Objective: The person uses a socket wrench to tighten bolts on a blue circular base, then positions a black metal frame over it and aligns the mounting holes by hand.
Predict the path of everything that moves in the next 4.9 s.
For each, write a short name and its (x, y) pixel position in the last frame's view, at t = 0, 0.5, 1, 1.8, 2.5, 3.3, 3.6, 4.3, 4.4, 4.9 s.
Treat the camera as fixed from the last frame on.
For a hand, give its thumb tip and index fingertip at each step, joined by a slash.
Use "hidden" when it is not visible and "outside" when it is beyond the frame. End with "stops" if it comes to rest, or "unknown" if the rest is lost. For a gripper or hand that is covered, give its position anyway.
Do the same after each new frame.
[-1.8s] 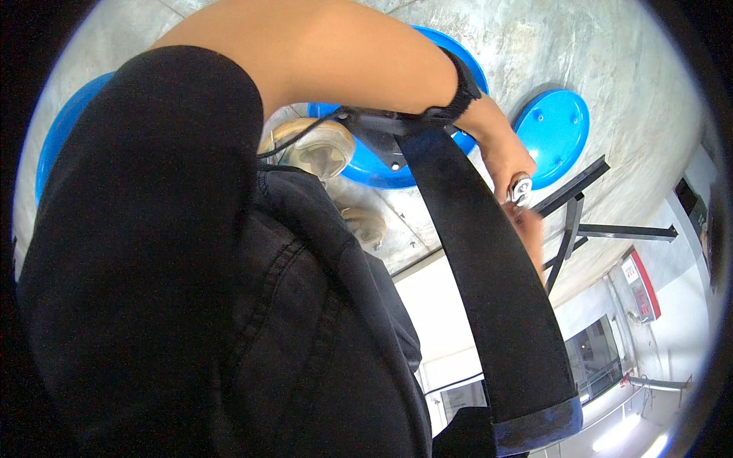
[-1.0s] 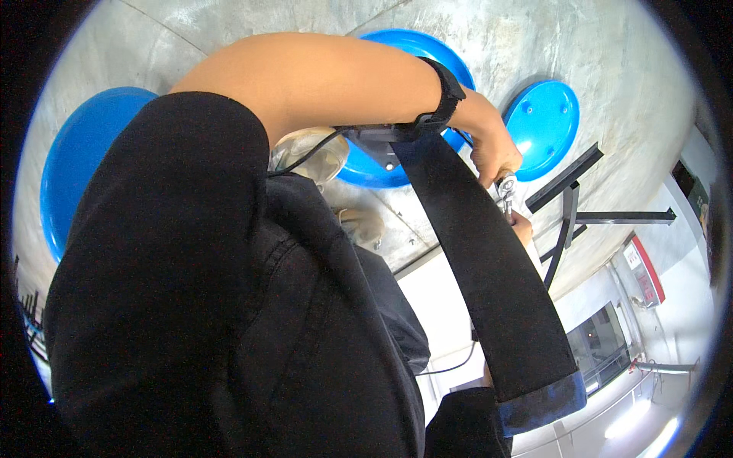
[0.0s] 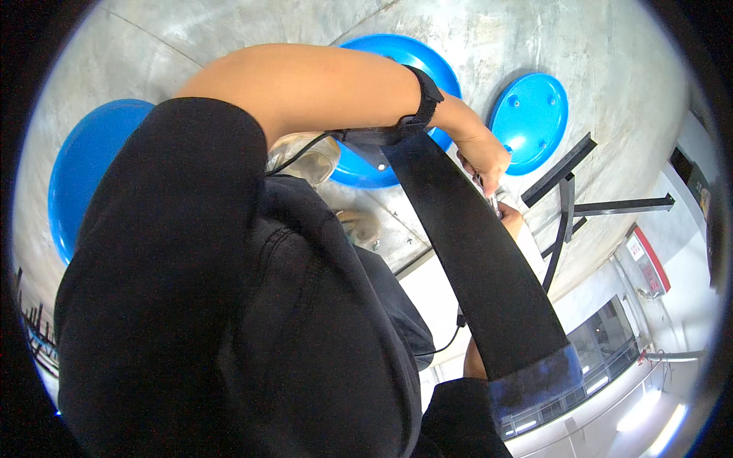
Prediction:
ratchet socket wrench: (494, 200) (554, 187) (519, 106) (495, 130) (477, 131) (481, 114) (477, 52) (481, 41) (487, 70) (488, 75)
left hand: (485, 203)/(468, 181) (560, 193)/(531, 180) (511, 55)/(488, 68) (488, 119)/(466, 115) (478, 102)/(447, 102) (478, 90)/(464, 92) (452, 123)/(442, 115) (446, 122)/(443, 116) (443, 123)/(440, 116) (456, 115)/(452, 111)
right hand: (487, 210)/(492, 219) (542, 186)/(549, 198) (502, 127)/(516, 154) (487, 144)/(501, 160) (478, 176)/(484, 169) (470, 125)/(477, 123) (477, 73)/(464, 60) (487, 80)/(467, 62) (488, 85)/(474, 68) (494, 84)/(479, 62)

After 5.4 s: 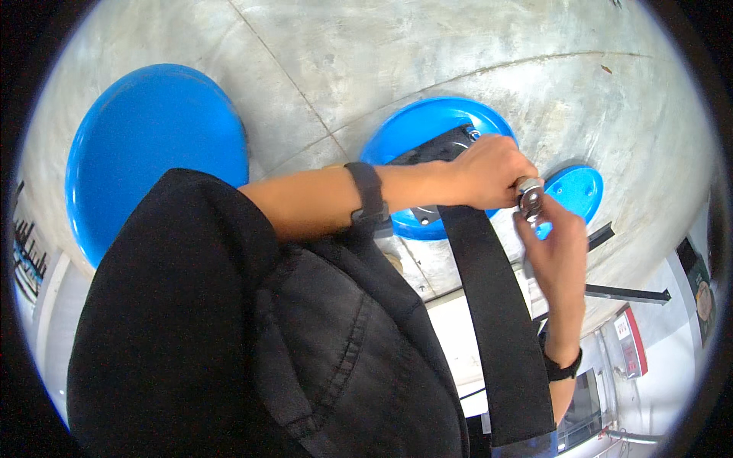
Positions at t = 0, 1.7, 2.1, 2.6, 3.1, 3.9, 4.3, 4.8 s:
ratchet socket wrench: (530, 210) (552, 203) (525, 229) (557, 194) (543, 217) (546, 210) (514, 242) (557, 168)
left hand: (525, 191)/(518, 183) (489, 212)/(493, 206) (495, 206)/(491, 198) (540, 212)/(519, 190) (527, 217)/(501, 206) (516, 225)/(502, 208) (531, 222)/(500, 198) (540, 180)/(526, 158)
right hand: (523, 217)/(534, 209) (583, 181)/(596, 188) (538, 239)/(545, 248) (585, 191)/(593, 193) (561, 222)/(563, 220) (580, 197)/(587, 206) (509, 250)/(516, 256) (581, 179)/(588, 186)

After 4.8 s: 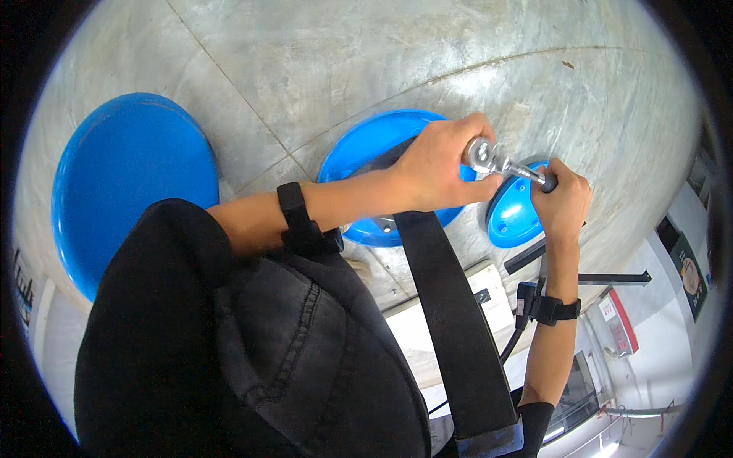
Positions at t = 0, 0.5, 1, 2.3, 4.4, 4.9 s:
ratchet socket wrench: (513, 168) (507, 205) (492, 226) (501, 141) (400, 324) (395, 311)
left hand: (493, 184)/(479, 163) (485, 232)/(466, 213) (476, 232)/(458, 215) (474, 147)/(479, 120) unknown
right hand: (542, 176)/(548, 182) (535, 195)/(544, 198) (511, 224)/(515, 238) (495, 210)/(493, 209) (383, 325)/(372, 335) (374, 309)/(367, 303)

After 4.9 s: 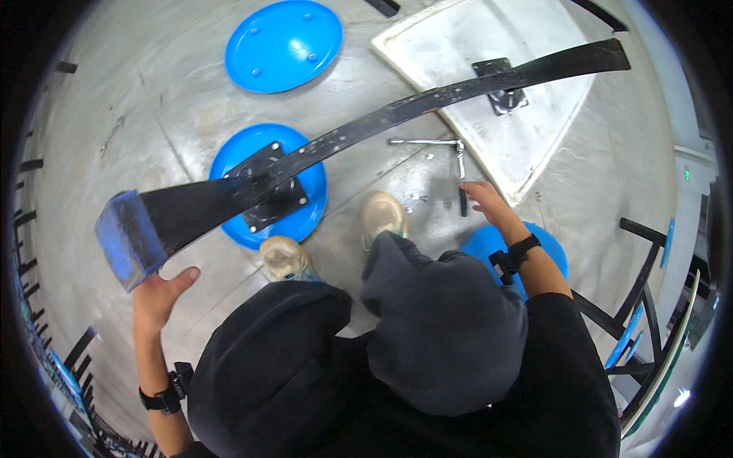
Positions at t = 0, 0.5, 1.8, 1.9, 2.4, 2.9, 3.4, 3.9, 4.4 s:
black metal frame with attached blue seat: (372, 123) (384, 117) (201, 136) (210, 130) (230, 158) (230, 171) (223, 180) stops
round blue plastic seat: (284, 47) (284, 47) (270, 53) (284, 70) (328, 130) (320, 140) (322, 142) (329, 140) (330, 138)
left hand: (187, 270)/(155, 230) (209, 243)/(170, 204) (280, 107)/(278, 97) (310, 131)/(313, 123) (359, 196)/(366, 186) (292, 190)/(281, 180) (316, 183)/(305, 176) stops
right hand: (463, 183)/(463, 189) (586, 64)/(594, 58) outside outside (369, 73)/(401, 62) (389, 97)/(383, 66) (390, 105)/(389, 74) (376, 109)/(374, 77) (380, 111)/(380, 80)

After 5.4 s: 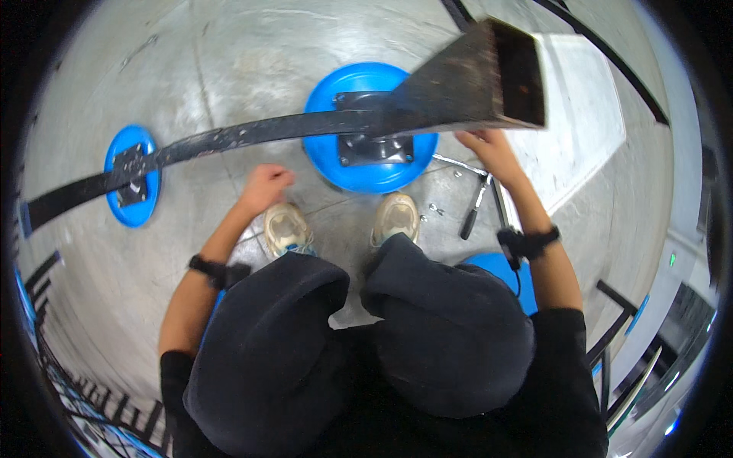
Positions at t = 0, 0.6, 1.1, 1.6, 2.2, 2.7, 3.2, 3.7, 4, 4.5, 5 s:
black metal frame with attached blue seat: (246, 134) (246, 134) (213, 147) (223, 132) (236, 126) (228, 132) (225, 137) (235, 141) stops
small silver bolt: (436, 210) (436, 210) (436, 210) (436, 210) (436, 210) (436, 210) (436, 210) (436, 210) (436, 210) (432, 204) (415, 90)
left hand: (292, 179)/(289, 184) (319, 222)/(295, 77) (452, 121)/(412, 82) (461, 117)/(423, 77) (461, 114)/(428, 76) (454, 117)/(422, 78) (450, 123)/(417, 79) (391, 195)/(385, 192) (344, 179)/(344, 193) (308, 183)/(301, 189) (331, 204)/(332, 180)
right hand: (458, 136)/(458, 123) (419, 111)/(429, 114) (419, 104)/(426, 109) (429, 107)/(435, 113) (439, 110)/(445, 115) (430, 111)/(435, 116) (425, 111)/(433, 116) (470, 161)/(471, 156) (456, 191)/(456, 185) (431, 210)/(433, 205) (435, 100)/(432, 99)

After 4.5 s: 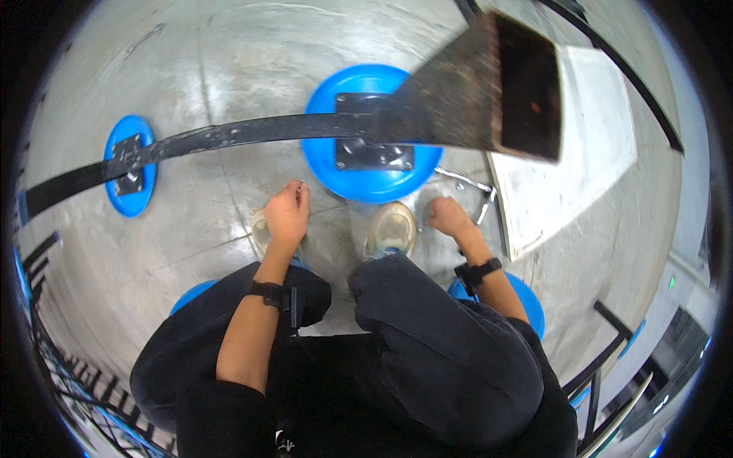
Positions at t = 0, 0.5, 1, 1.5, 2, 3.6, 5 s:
small silver bolt: (433, 215) (424, 98) (337, 89) (328, 95) stops
left hand: (306, 185)/(299, 191) (328, 207)/(331, 183) (305, 177)/(287, 162) (320, 204)/(324, 173) (307, 247)/(321, 221) (300, 243)/(315, 222) (298, 244)/(311, 224)
right hand: (432, 221)/(435, 215) (444, 107)/(440, 106) (364, 99)/(356, 93) (354, 103)/(346, 97) (352, 104)/(351, 97) (352, 104)/(351, 96) (343, 107)/(361, 96)

